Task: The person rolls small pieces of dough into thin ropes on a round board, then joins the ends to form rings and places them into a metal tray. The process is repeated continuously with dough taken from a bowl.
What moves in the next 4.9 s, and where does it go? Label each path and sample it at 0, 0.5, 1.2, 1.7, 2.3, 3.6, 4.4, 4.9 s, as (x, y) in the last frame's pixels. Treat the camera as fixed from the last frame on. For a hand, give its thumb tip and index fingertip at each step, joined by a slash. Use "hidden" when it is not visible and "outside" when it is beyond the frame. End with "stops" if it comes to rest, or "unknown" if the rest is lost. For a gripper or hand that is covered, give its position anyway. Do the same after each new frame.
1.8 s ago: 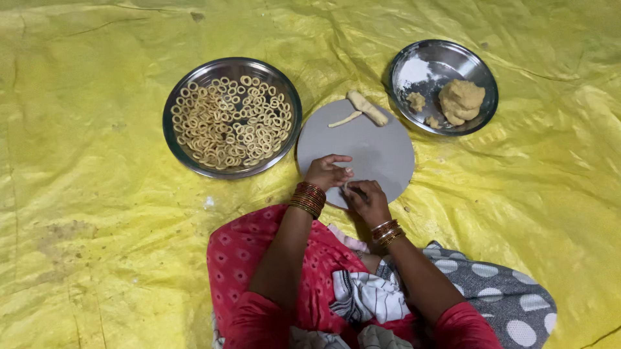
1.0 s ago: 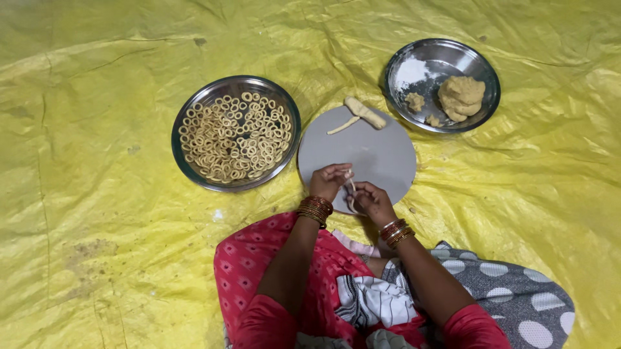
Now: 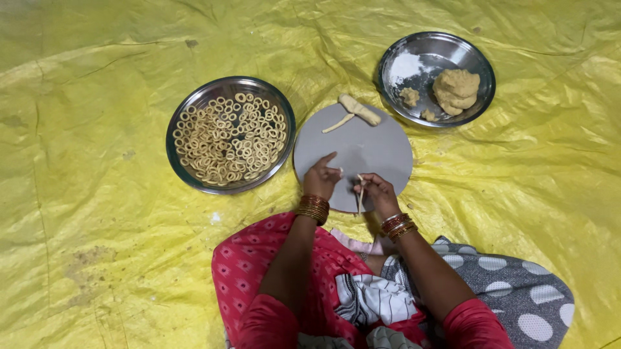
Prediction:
thin dough rope: (361, 194) (362, 192) (359, 196) (352, 193) (346, 192) (345, 187) (352, 181) (355, 178)
left hand: (342, 174)/(336, 153) (338, 173)/(333, 163) (235, 110)/(223, 106) (333, 190)/(348, 169) (337, 190)/(347, 182) (340, 178)/(346, 172) (333, 180)/(331, 157) (337, 178)/(332, 163)
right hand: (365, 182)/(358, 178) (367, 180)/(360, 174) (364, 185)/(356, 179) (359, 191)/(351, 183) (351, 196)/(348, 181) (350, 191)/(343, 186) (357, 182)/(350, 181) (359, 184)/(353, 178)

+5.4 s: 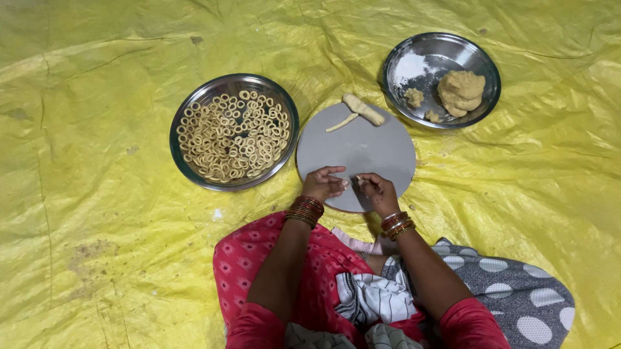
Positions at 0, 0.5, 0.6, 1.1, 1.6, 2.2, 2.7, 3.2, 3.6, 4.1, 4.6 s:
thin dough rope: (360, 178) (359, 179) (358, 180) (355, 178) (343, 189) (346, 182) (348, 182) (349, 181) (347, 181) (344, 181) (351, 185)
small dough ring: (344, 183) (314, 166) hidden hidden hidden hidden hidden hidden hidden hidden hidden
left hand: (346, 182)/(344, 171) (312, 161)/(315, 155) (289, 138)/(278, 131) (311, 177)/(307, 166) (334, 190)/(338, 184) (339, 184)/(340, 180) (340, 182)/(341, 177) (347, 180)/(352, 174) (347, 185)/(357, 176) (340, 182)/(337, 155) (347, 183)/(344, 166)
right hand: (364, 185)/(357, 178) (364, 184)/(357, 178) (363, 184)/(357, 179) (360, 188)/(354, 174) (353, 193)/(349, 174) (357, 188)/(353, 177) (355, 187)/(352, 182) (356, 185)/(348, 186) (362, 192)/(349, 185) (359, 186)/(350, 179) (358, 184)/(354, 182)

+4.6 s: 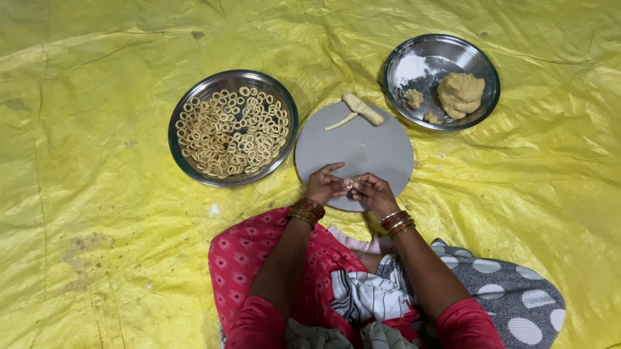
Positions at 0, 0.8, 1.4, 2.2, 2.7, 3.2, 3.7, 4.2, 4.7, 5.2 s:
tapered dough strip: (341, 122) (341, 122) (341, 122) (359, 142) (371, 155) (369, 157) (367, 158) (366, 162) (358, 172) (352, 179)
left hand: (346, 182)/(343, 165) (216, 114)/(220, 103) (338, 209)/(330, 196) (303, 154)/(305, 134) (305, 150)/(284, 135) (311, 150)/(291, 135) (315, 150)/(297, 135) (315, 149)/(299, 137) (315, 149)/(299, 136) (310, 145)/(295, 134)
right hand: (357, 184)/(353, 182) (360, 180)/(355, 176) (339, 208)/(340, 176) (359, 175)/(355, 161) (348, 149)/(381, 128) (356, 145)/(395, 129) (355, 159)/(392, 144) (355, 171)/(391, 154) (343, 191)/(377, 168) (336, 205)/(367, 182)

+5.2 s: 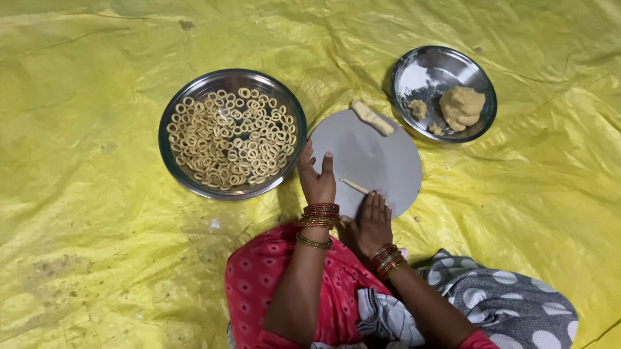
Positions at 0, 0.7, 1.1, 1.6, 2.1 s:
tapered dough strip: (362, 190) (364, 183) (366, 187) (367, 184) (371, 171)
right hand: (343, 216)/(373, 193) (337, 194)/(362, 167) (336, 204)/(363, 176) (339, 196)/(366, 172) (339, 160)/(367, 142)

